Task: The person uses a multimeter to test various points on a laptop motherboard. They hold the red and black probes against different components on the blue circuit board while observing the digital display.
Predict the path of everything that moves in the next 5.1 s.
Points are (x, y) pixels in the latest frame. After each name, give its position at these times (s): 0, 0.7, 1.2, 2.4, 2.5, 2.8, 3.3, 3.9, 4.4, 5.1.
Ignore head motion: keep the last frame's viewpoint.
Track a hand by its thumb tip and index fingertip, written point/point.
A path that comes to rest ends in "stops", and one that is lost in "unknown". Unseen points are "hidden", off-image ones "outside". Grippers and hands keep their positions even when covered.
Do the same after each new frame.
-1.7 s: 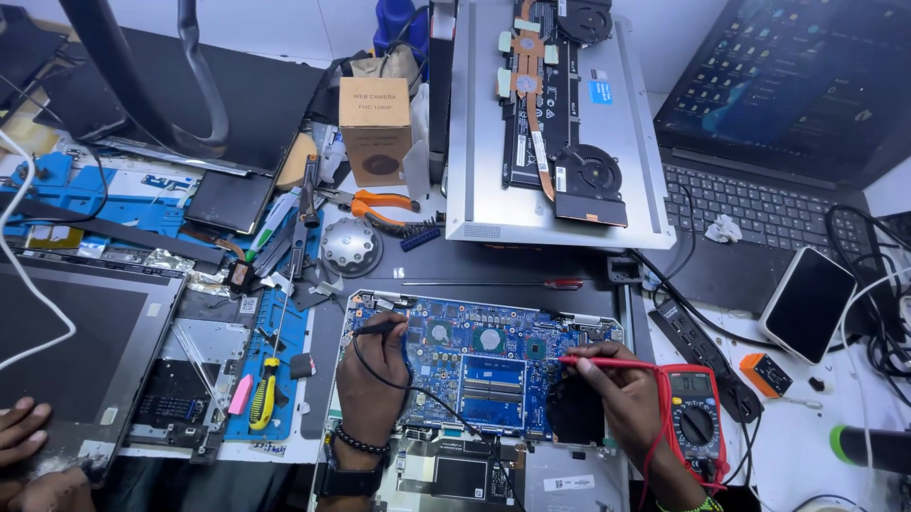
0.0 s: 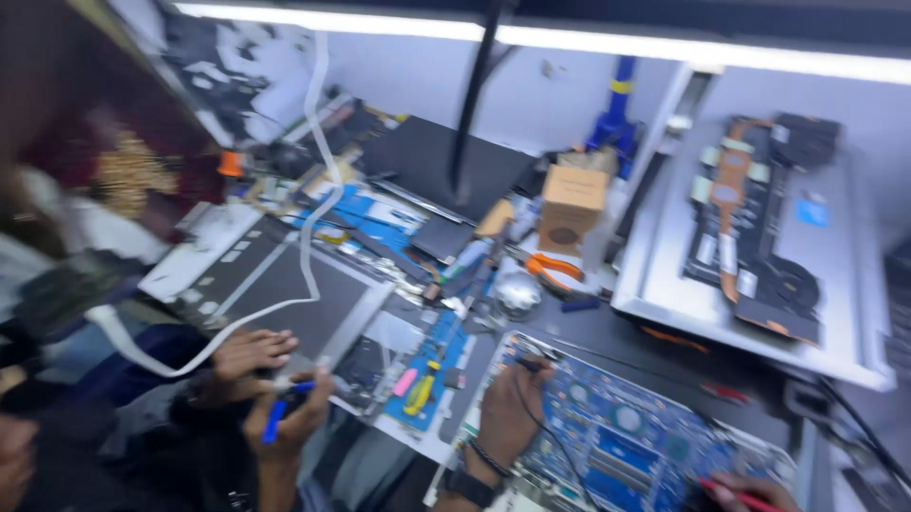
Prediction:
red multimeter probe: (737, 496) outside outside outside stops
black multimeter probe: (531, 363) (556, 375) stops
left hand: (553, 376)/(553, 373) (578, 381)/(582, 378) stops
right hand: (698, 467)/(702, 461) outside outside outside stops

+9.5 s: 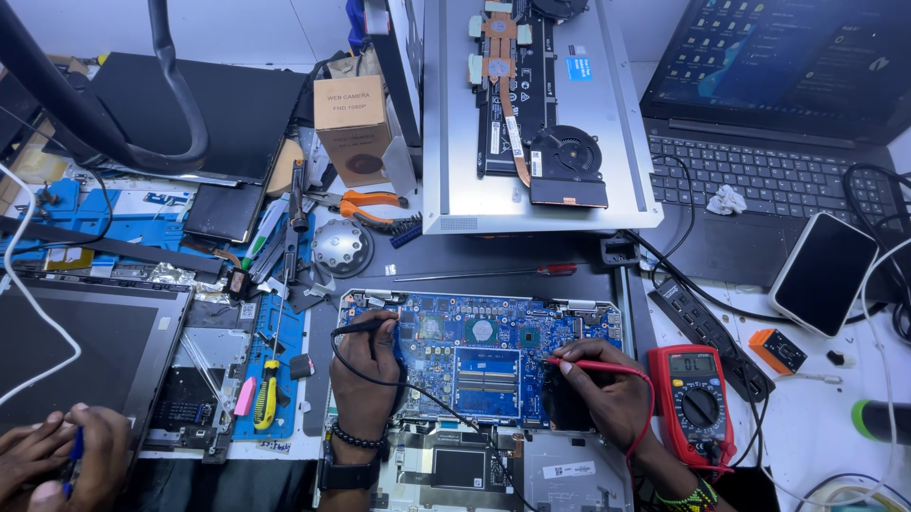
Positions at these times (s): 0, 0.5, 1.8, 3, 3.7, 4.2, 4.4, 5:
right hand: (565, 365)/(563, 356) (565, 365)/(564, 356) (569, 362)/(569, 354) (579, 355)/(579, 347) (572, 358)/(573, 350) stops

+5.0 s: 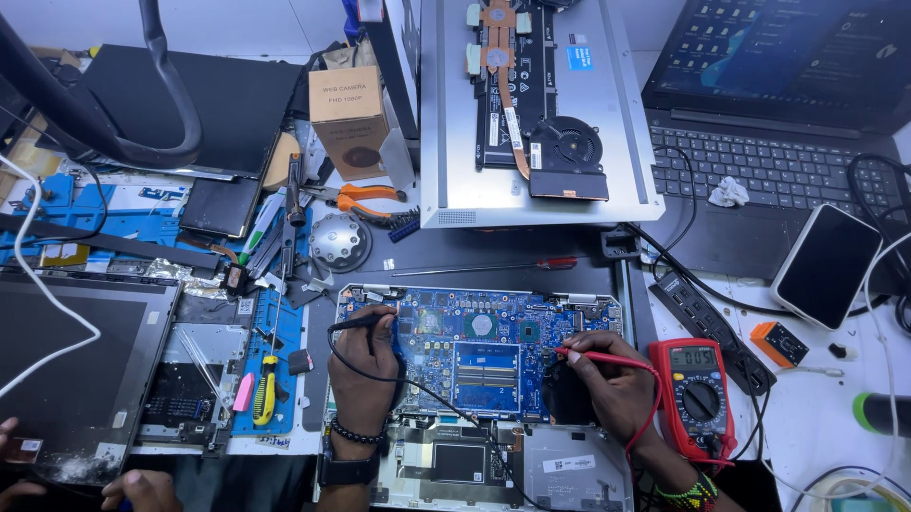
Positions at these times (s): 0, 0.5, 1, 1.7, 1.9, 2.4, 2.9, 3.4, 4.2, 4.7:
red multimeter probe: (602, 357) (603, 356) (604, 356) (605, 356) (616, 353) (621, 361) (618, 362) (619, 361) (611, 360) (611, 360)
right hand: (571, 355)/(572, 345) (574, 353)/(575, 345) (574, 354)/(575, 344) (579, 352)/(580, 344) (590, 351)/(591, 344) (589, 357)/(589, 351) (587, 357)/(586, 351) stops

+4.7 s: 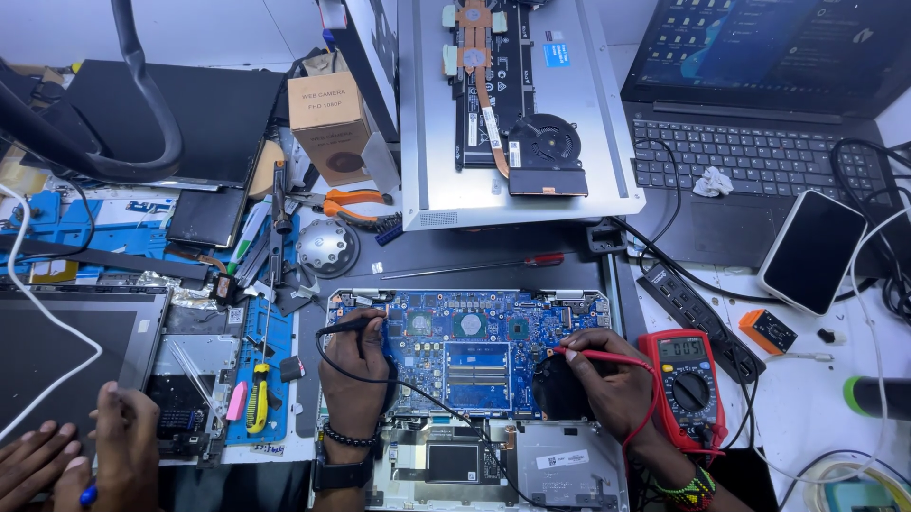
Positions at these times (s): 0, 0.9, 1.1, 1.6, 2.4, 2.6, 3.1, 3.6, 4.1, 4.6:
red multimeter probe: (599, 354) (599, 355) (599, 355) (606, 353) (619, 367) (609, 368) (576, 357) (551, 360) (485, 322) (495, 304)
right hand: (571, 353)/(569, 345) (570, 352)/(570, 346) (570, 353)/(570, 346) (576, 350)/(577, 343) (591, 356)/(592, 348) (583, 359)/(584, 351) (555, 362)/(552, 347) (531, 365)/(520, 356) (460, 339)/(461, 332) (471, 313)/(474, 307)

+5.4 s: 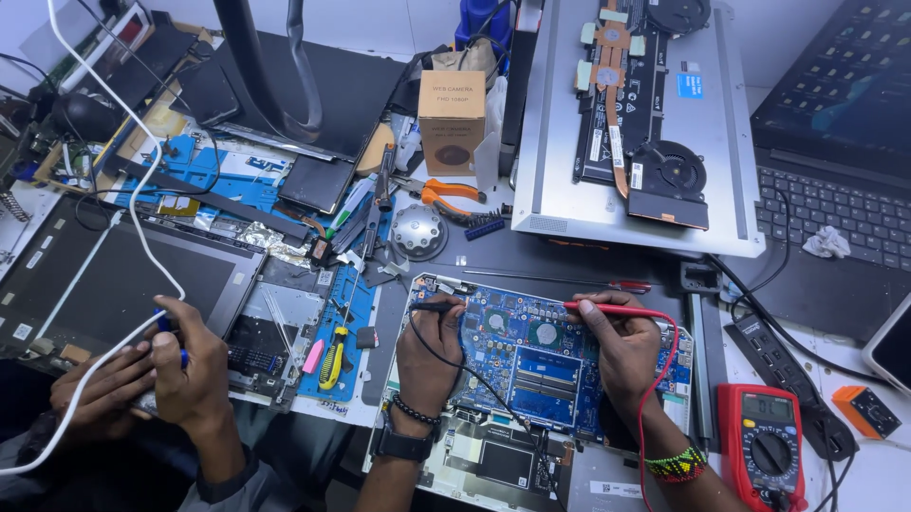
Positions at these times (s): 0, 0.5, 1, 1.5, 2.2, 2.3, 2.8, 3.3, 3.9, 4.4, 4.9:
red multimeter probe: (611, 309) (605, 297) (574, 276) (580, 280) stops
right hand: (585, 306)/(588, 302) (578, 296)/(582, 293) (550, 276)/(548, 281) stops

